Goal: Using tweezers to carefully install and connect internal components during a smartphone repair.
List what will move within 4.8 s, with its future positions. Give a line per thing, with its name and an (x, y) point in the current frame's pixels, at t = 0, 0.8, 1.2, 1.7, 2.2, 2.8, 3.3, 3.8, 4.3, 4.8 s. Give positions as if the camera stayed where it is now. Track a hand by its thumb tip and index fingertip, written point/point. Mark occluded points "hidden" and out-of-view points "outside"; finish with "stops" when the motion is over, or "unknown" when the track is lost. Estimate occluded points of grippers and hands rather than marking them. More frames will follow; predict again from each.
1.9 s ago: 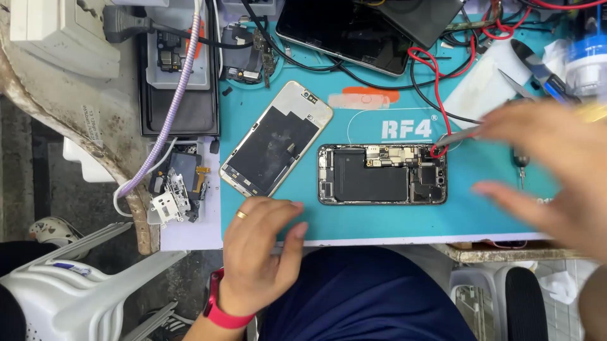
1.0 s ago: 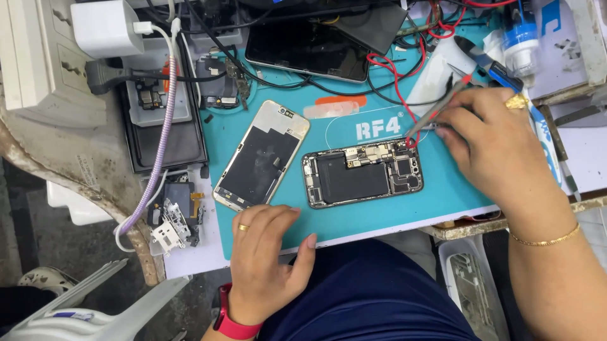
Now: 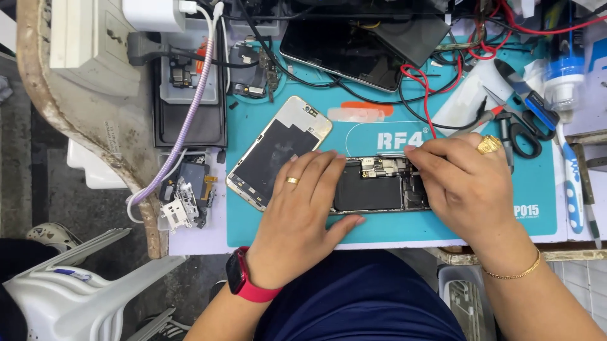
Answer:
curved metal tweezers: (408, 154) (396, 158) (402, 158) (397, 158) (393, 158) (394, 158) (404, 160) (510, 158) (443, 238) (450, 198)
left hand: (363, 218)/(343, 158) (365, 216)/(344, 167) (365, 215)/(344, 168) (365, 214)/(344, 169) (366, 214)/(344, 170) (364, 214)/(342, 169) (365, 215)/(343, 170) (364, 217)/(345, 167) (377, 228)/(332, 196) (394, 298)/(362, 229)
right hand: (423, 151)/(408, 153) (411, 155)/(401, 157) (419, 157)/(410, 154) (414, 154)/(405, 156) (418, 154)/(400, 156) (416, 157)/(400, 156) (428, 157)/(412, 156) (510, 163)/(519, 153) (440, 252)/(425, 252) (446, 204)/(426, 204)

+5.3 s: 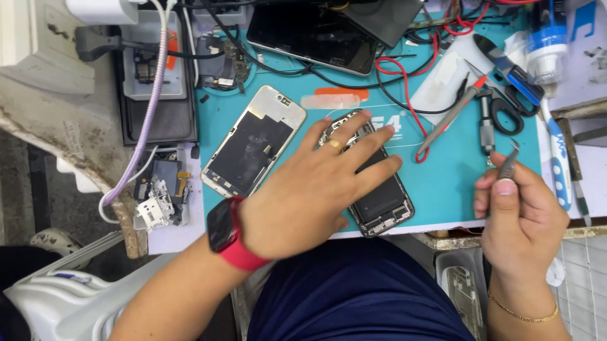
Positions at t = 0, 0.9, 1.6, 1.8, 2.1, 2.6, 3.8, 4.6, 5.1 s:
opened smartphone body with exposed battery: (365, 173) (335, 191) (338, 187) stops
curved metal tweezers: (507, 168) (414, 180) (411, 170) (408, 170) (407, 169) (415, 170) (414, 164) stops
left hand: (337, 210)/(396, 162) (383, 229)/(333, 159) (352, 225)/(313, 154) (351, 225)/(312, 154) (352, 225)/(313, 155) (349, 221)/(320, 162) (351, 217)/(325, 157) stops
right hand: (504, 179)/(494, 163) (431, 186)/(417, 185) (425, 176)/(416, 175) (422, 175)/(414, 175) (423, 175)/(413, 174) (427, 173)/(422, 172) (429, 167)/(416, 163) stops

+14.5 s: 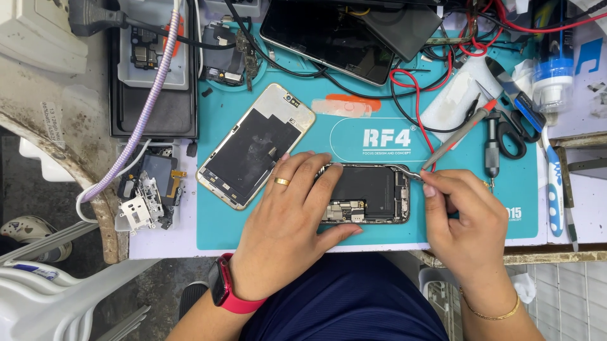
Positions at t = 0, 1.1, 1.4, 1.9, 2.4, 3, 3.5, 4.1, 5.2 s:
curved metal tweezers: (421, 178) (424, 181) (421, 180) (422, 180) (442, 183) (439, 183) (432, 181) (428, 179) (433, 179)
right hand: (432, 185)/(421, 179) (435, 185)/(427, 181) (433, 185)/(424, 183) (430, 185)/(422, 180) (452, 190)/(445, 185) (449, 190)/(443, 186) (443, 188)/(434, 183) (439, 185)/(431, 184) (443, 185)/(437, 184)

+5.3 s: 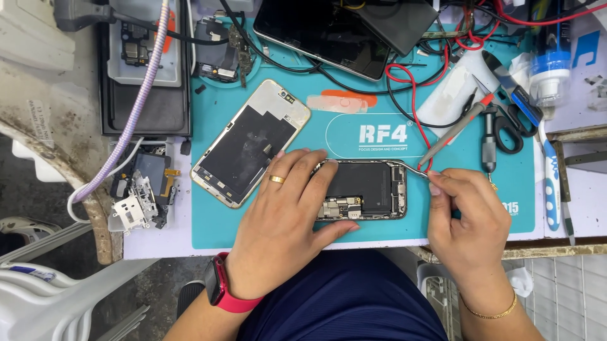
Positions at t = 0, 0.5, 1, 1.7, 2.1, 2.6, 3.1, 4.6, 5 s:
curved metal tweezers: (428, 177) (445, 177) (420, 171) stops
left hand: (357, 226)/(334, 166) (357, 226)/(334, 166) (357, 226)/(335, 160) (358, 227)/(326, 152) (358, 227)/(327, 153) (357, 226)/(329, 155) stops
right hand: (438, 182)/(432, 182) (448, 180)/(446, 173) (428, 174)/(422, 170) (422, 172)/(413, 166) (422, 172)/(412, 166) (422, 174)/(413, 169) (430, 173)/(422, 168) (427, 174)/(421, 168) (424, 172)/(416, 168)

